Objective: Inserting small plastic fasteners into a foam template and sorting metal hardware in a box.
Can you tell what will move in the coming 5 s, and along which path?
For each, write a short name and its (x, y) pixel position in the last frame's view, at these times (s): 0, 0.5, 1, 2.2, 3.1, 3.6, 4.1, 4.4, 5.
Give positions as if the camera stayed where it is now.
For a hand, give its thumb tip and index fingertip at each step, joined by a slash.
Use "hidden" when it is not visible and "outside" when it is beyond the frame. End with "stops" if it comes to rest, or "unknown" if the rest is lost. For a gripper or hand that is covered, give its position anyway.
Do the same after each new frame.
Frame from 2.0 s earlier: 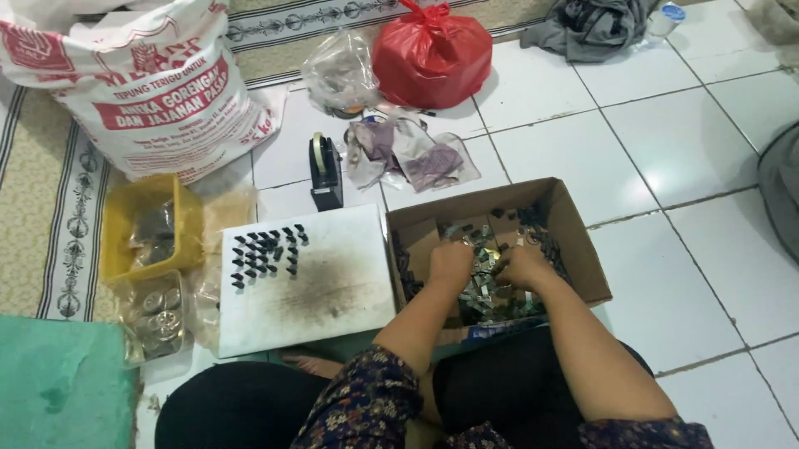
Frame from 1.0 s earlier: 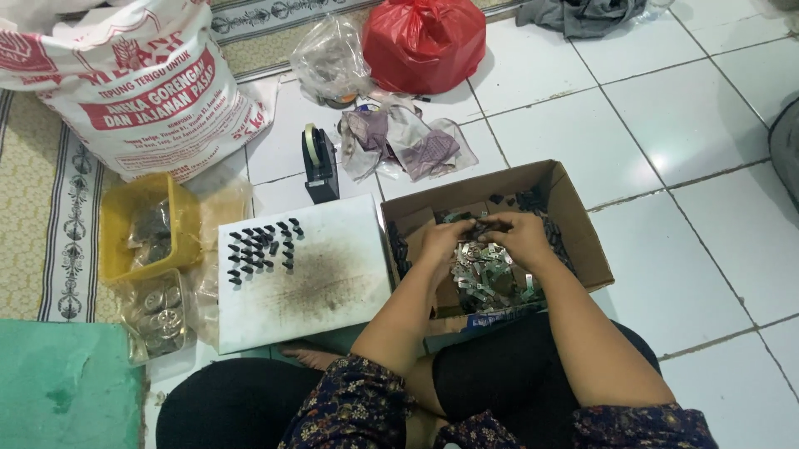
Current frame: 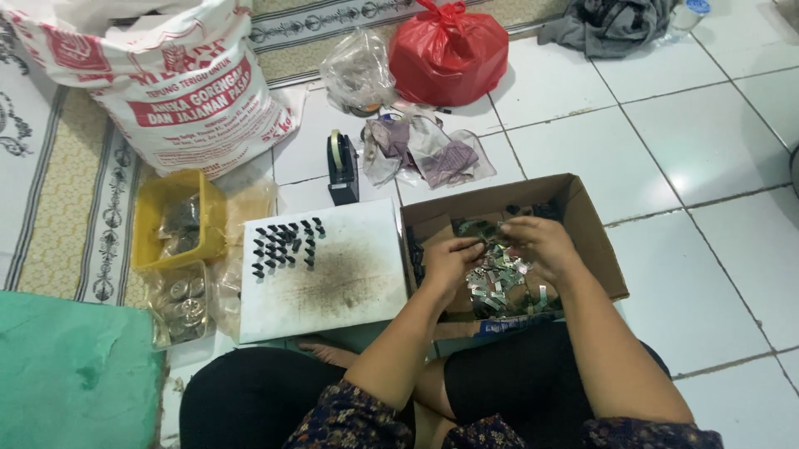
small black plastic fastener: (482, 244) (407, 258) (383, 260) (319, 238) (320, 229) (326, 225) stops
left hand: (482, 246)/(477, 240) (414, 264)/(405, 253) (400, 264)/(391, 256) (352, 255)/(341, 245) (353, 250)/(338, 237) (402, 236)/(401, 225) (487, 228)/(487, 221) (493, 241)/(498, 226) (493, 230)/(490, 209)
right hand: (507, 227)/(507, 223) (426, 245)/(427, 238) (409, 249)/(405, 244) (346, 238)/(346, 230) (347, 231)/(346, 224) (414, 218)/(412, 209) (541, 215)/(546, 207) (535, 230)/(532, 216) (506, 222)/(507, 216)

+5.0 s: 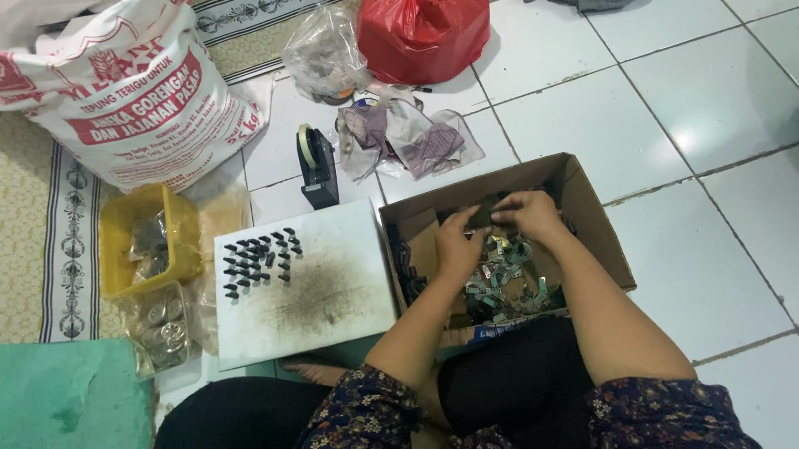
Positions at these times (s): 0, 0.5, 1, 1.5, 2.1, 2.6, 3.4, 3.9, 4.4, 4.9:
small black plastic fastener: hidden hidden (457, 258) (460, 263) (473, 239) (471, 247) (476, 253) (466, 243) stops
left hand: (483, 232)/(478, 208) (479, 230)/(471, 220) (470, 263)/(467, 244) (475, 270)/(469, 257) (474, 255)/(468, 245) (468, 240)/(470, 243) (476, 249)/(476, 252) (463, 239)/(463, 238) (464, 249)/(458, 238) (474, 250)/(461, 230)
right hand: (498, 219)/(498, 212) (492, 213)/(492, 211) (514, 238)/(506, 226) (501, 242)/(505, 236) (491, 237)/(491, 224) (482, 250)/(479, 237) (484, 255)/(478, 243) (514, 224)/(510, 213) (511, 267)/(507, 263) (493, 236)/(497, 230)

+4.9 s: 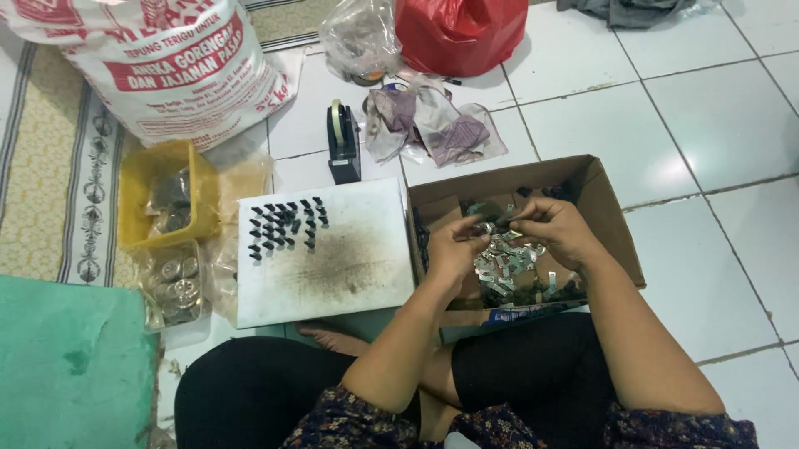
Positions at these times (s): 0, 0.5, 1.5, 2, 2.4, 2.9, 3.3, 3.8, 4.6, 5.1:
small black plastic fastener: (484, 227) (427, 246) (381, 236) (379, 230) (385, 233) (377, 227) (379, 228) (363, 228) (333, 219) (335, 217)
left hand: (490, 239)/(479, 218) (441, 253)/(428, 236) (404, 241)/(396, 231) (394, 228)/(389, 221) (398, 233)/(396, 228) (394, 228)/(391, 224) (392, 228)/(386, 222) (374, 228)/(369, 224) (369, 250)/(346, 235) (368, 249)/(348, 233)
right hand: (511, 226)/(515, 221) (458, 228)/(463, 213) (414, 232)/(407, 219) (404, 239)/(397, 218) (405, 241)/(402, 228) (398, 234)/(398, 222) (402, 223)/(400, 217) (381, 222)/(384, 214) (360, 216)/(354, 207) (358, 217)/(353, 208)

